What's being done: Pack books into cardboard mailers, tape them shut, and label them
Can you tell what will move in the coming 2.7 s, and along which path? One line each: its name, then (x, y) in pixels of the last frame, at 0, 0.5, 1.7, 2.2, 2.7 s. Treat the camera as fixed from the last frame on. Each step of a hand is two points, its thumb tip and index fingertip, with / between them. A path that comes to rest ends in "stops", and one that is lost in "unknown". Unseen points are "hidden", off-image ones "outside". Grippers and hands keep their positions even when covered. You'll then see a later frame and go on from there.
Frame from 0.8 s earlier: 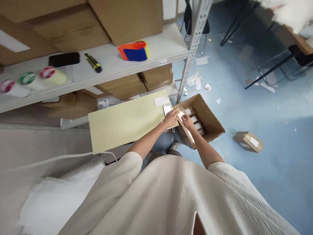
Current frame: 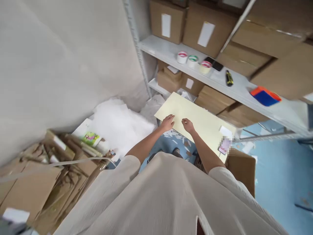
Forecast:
green and white illustrated book: (92, 139) (92, 139) (92, 139) (95, 133) hidden
left hand: (173, 122)/(175, 117) (138, 129)/(136, 124) (114, 131)/(107, 128) (120, 132)/(116, 127) (122, 133)/(117, 128)
right hand: (182, 121)/(181, 121) (149, 120)/(148, 122) (95, 127)/(95, 126) (92, 126)/(94, 122) unknown

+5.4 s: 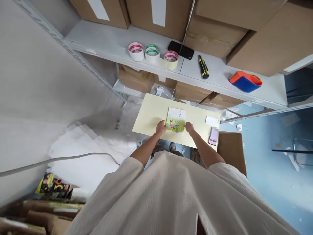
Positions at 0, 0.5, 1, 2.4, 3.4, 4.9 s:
green and white illustrated book: (176, 120) (176, 119) (179, 120) (173, 118) (170, 111) (150, 105)
right hand: (183, 125)/(183, 122) (181, 126)/(182, 126) (184, 123)/(186, 124) (179, 124)/(180, 124) (173, 118)/(172, 118) (233, 92)/(238, 86)

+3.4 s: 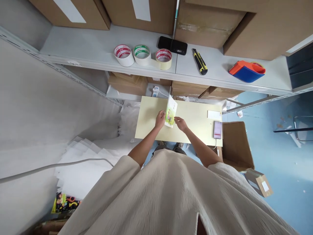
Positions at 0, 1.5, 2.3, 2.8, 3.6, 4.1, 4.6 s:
green and white illustrated book: (171, 112) (148, 109) stops
orange and blue tape dispenser: (247, 72) (247, 72) (224, 100) (204, 122) (206, 124) stops
left hand: (167, 112)/(166, 110) (161, 119)/(162, 113) (177, 121)/(178, 116) (171, 131)/(171, 126) (134, 164)/(132, 156) (125, 181)/(120, 175) (124, 182)/(120, 176)
right hand: (174, 119)/(173, 118) (234, 85)/(239, 77) (225, 109)/(224, 106) (204, 126)/(204, 127) (156, 141)/(155, 140) (128, 167)/(126, 166) (123, 172)/(120, 165)

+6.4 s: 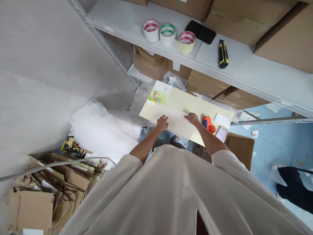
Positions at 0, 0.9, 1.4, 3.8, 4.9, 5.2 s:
green and white illustrated book: (159, 93) (159, 93) (159, 93) (167, 89) (173, 111) (174, 112)
white foam wrapping sheet: (175, 121) (173, 120) (168, 118) (168, 118) (183, 119) (185, 120)
left hand: (167, 123)/(169, 117) (161, 121)/(163, 113) (155, 116)/(155, 107) (162, 120)/(163, 111) (166, 118)/(167, 110) (168, 119)/(169, 110)
right hand: (184, 116)/(187, 118) (186, 125)/(189, 122) (183, 128)/(189, 121) (173, 94)/(173, 95) (188, 123)/(191, 122) (191, 123)/(194, 123)

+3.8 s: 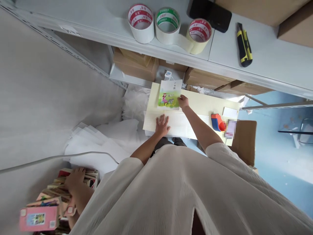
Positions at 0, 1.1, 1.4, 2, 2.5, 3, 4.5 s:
green and white illustrated book: (170, 94) (180, 116) (181, 117) (183, 117) (183, 117) (183, 118) (164, 114)
white foam wrapping sheet: (175, 123) (191, 120) (193, 120) (183, 117) (183, 118) (183, 119) (164, 114)
left hand: (169, 127)/(168, 117) (173, 124)/(172, 114) (175, 125)/(175, 115) (171, 122)/(171, 114) (176, 124)/(181, 120) (183, 122)/(181, 116) (154, 118)/(151, 113)
right hand: (176, 97)/(176, 97) (197, 124)/(199, 122) (200, 123)/(203, 122) (182, 125)/(181, 121) (187, 125)/(186, 122) (190, 117)/(191, 121) (171, 117)/(173, 116)

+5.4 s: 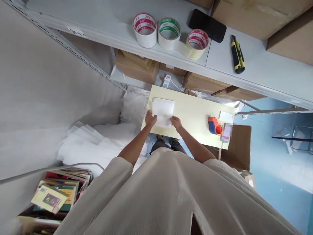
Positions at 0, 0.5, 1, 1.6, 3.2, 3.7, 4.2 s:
green and white illustrated book: (162, 112) (162, 102) (165, 105) stops
white foam wrapping sheet: (162, 112) (162, 102) (165, 105) stops
flattened cardboard mailer with white label: hidden hidden hidden (61, 219) (61, 219) (61, 219) (68, 209)
left hand: (155, 116)/(153, 112) (155, 108)/(152, 100) (154, 120)/(152, 112) (150, 161)/(146, 155) (111, 232)/outside outside outside

